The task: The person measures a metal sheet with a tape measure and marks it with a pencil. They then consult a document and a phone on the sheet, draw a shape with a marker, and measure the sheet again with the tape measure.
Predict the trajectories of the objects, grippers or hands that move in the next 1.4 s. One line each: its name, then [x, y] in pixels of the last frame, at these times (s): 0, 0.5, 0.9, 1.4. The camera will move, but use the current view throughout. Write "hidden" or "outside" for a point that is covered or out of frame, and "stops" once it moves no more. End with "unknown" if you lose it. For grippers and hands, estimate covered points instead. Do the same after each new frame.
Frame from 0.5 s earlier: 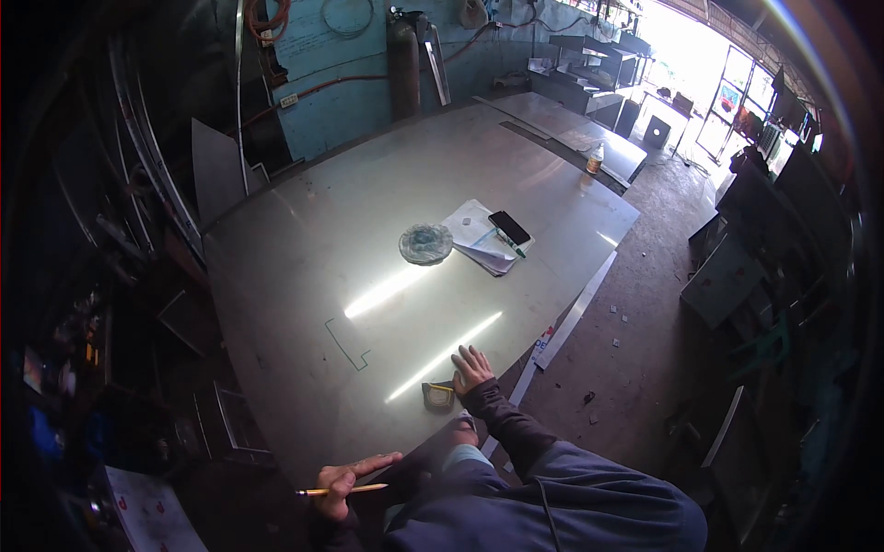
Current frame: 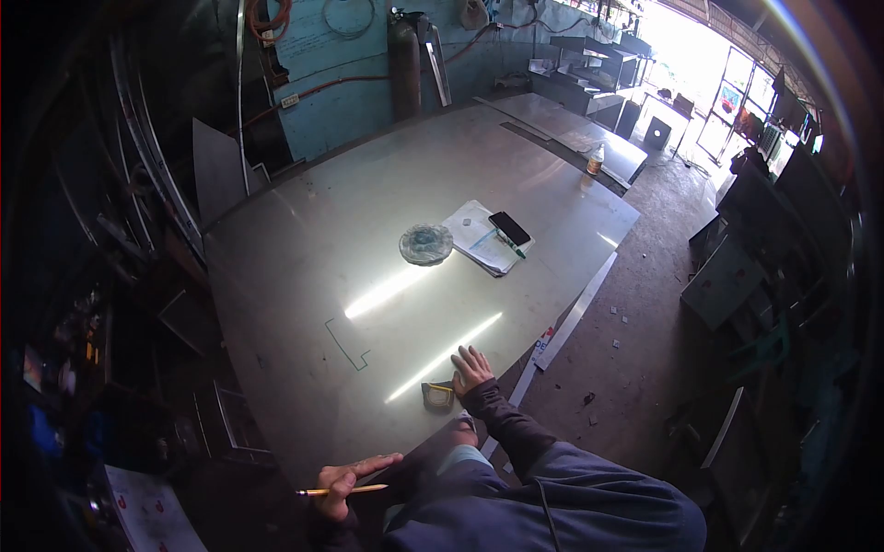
yellow pencil: [341, 490] [341, 490] [333, 466] [327, 446]

